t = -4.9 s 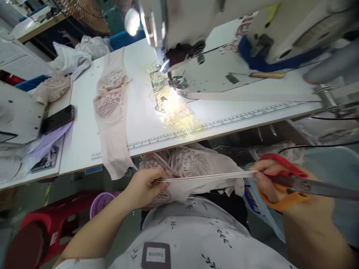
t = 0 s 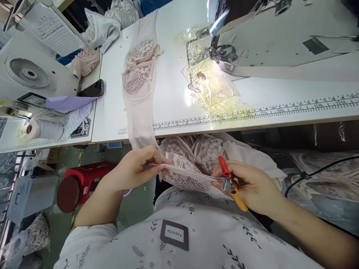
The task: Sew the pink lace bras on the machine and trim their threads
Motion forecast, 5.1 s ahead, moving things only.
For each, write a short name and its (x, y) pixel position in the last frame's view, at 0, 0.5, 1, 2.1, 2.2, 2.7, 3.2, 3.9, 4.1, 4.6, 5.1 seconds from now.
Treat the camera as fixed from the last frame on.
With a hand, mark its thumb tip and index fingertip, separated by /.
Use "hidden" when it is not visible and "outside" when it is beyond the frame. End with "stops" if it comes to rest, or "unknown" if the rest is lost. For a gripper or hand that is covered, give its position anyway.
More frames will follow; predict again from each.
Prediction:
pink lace bra: (191, 178) (185, 185) (203, 167) (189, 188) (188, 194) (204, 192) (211, 191) (213, 195) (212, 194) (206, 192) (186, 204)
red and yellow handled scissors: (229, 184) (238, 182) (247, 181) (262, 208) (260, 214) (220, 178) (221, 176) (217, 177) (219, 177) (234, 180) (227, 173)
left hand: (161, 167)/(155, 170) (167, 165)/(168, 167) (159, 178)/(166, 177) (156, 185)/(155, 185) (157, 190)/(151, 190) (185, 170)/(191, 164) (204, 178)/(202, 178) (206, 178)/(203, 179) (200, 178)/(194, 177) (161, 168)/(165, 171) (166, 172)/(155, 180)

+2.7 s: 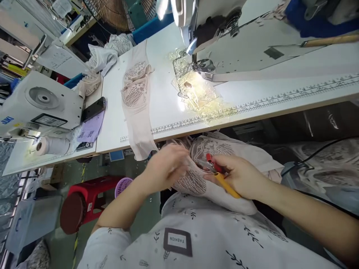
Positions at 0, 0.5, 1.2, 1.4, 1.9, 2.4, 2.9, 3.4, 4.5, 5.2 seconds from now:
pink lace bra: (203, 185) (210, 185) (213, 188) (212, 188) (206, 187) (186, 193) (191, 189) (200, 185) (201, 180) (196, 182)
red and yellow handled scissors: (216, 170) (217, 169) (214, 171) (215, 171) (231, 173) (222, 166) (212, 157) (214, 154) (205, 145) (204, 133)
left hand: (184, 166)/(189, 160) (203, 173)/(202, 175) (205, 174)/(203, 175) (200, 174)/(194, 175) (163, 168)/(167, 171) (167, 169)/(156, 174) (168, 159)/(169, 157) (190, 166)/(186, 172) (189, 162)/(184, 170) (191, 160)/(181, 169)
right hand: (201, 176)/(220, 177) (210, 171)/(229, 173) (213, 173)/(227, 175) (212, 174)/(229, 175) (218, 178)/(234, 181) unknown

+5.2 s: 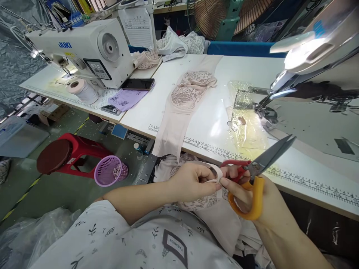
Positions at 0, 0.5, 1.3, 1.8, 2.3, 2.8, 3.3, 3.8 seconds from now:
pink lace bra: (216, 211) (215, 204) (215, 204) (215, 204) (217, 204) (219, 205) (226, 204) (223, 203)
red and yellow handled scissors: (254, 173) (250, 211) (235, 204) (233, 204) (232, 203) (230, 204) (235, 201) (241, 197)
left hand: (223, 188)/(207, 190) (226, 189)/(201, 181) (229, 189)/(205, 179) (232, 192)/(204, 180) (232, 192)/(202, 178) (226, 188)/(204, 179) (235, 193)/(215, 186) (228, 189)/(217, 186)
right hand: (219, 175)/(227, 178) (253, 230)/(251, 227) (227, 219)/(241, 221) (222, 211)/(243, 220) (220, 206)/(240, 217) (219, 208)/(238, 218) unknown

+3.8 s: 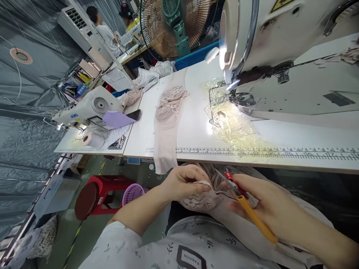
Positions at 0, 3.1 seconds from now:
pink lace bra: (216, 207) (224, 208)
left hand: (214, 191)/(210, 191) (225, 200)/(222, 200)

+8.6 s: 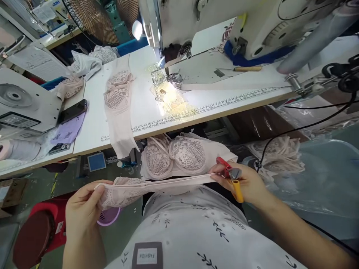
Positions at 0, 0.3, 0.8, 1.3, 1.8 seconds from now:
pink lace bra: (154, 188) (166, 180) (175, 166) (167, 161) (157, 162)
red and yellow handled scissors: (233, 178) (222, 163) (200, 159) (181, 157) (164, 154)
left hand: (102, 187)/(101, 191) (131, 160)/(126, 163) (139, 151)/(137, 153) (140, 148)/(140, 151) (137, 150)/(141, 152)
right hand: (213, 177)/(216, 178) (209, 165)/(213, 166) unknown

